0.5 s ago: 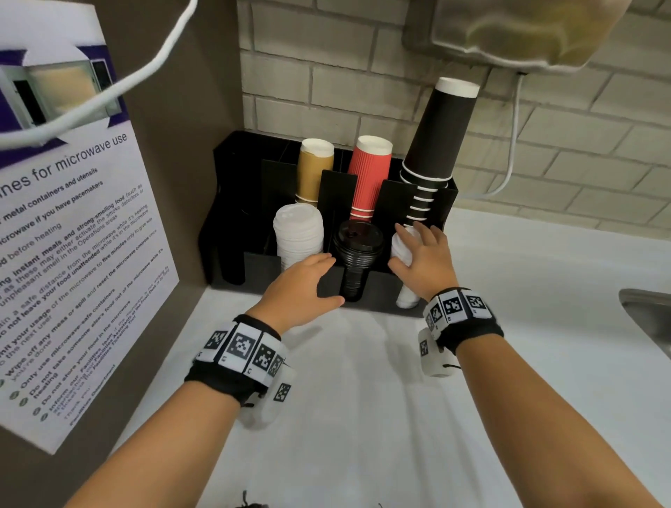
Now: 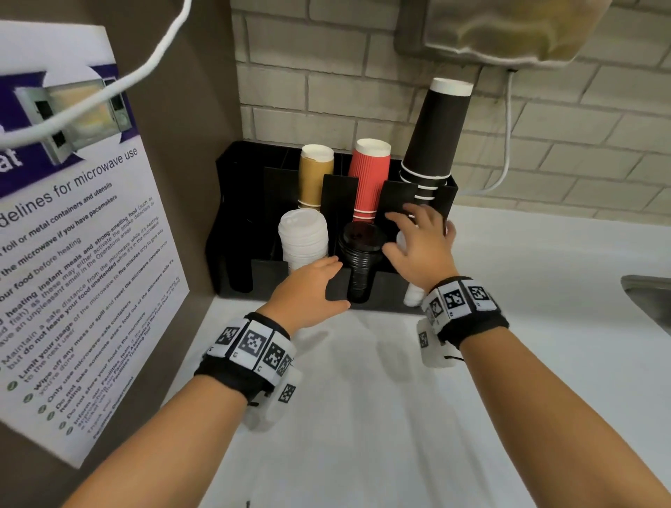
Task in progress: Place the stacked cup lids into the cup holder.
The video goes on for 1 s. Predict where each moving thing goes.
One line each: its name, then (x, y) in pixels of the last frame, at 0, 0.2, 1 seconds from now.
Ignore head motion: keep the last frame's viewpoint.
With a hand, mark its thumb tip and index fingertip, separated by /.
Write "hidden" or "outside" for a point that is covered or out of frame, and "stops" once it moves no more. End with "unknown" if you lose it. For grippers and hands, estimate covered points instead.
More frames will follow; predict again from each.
right hand: (387, 242)/(387, 215) (321, 234)/(305, 211) (323, 241)/(308, 210)

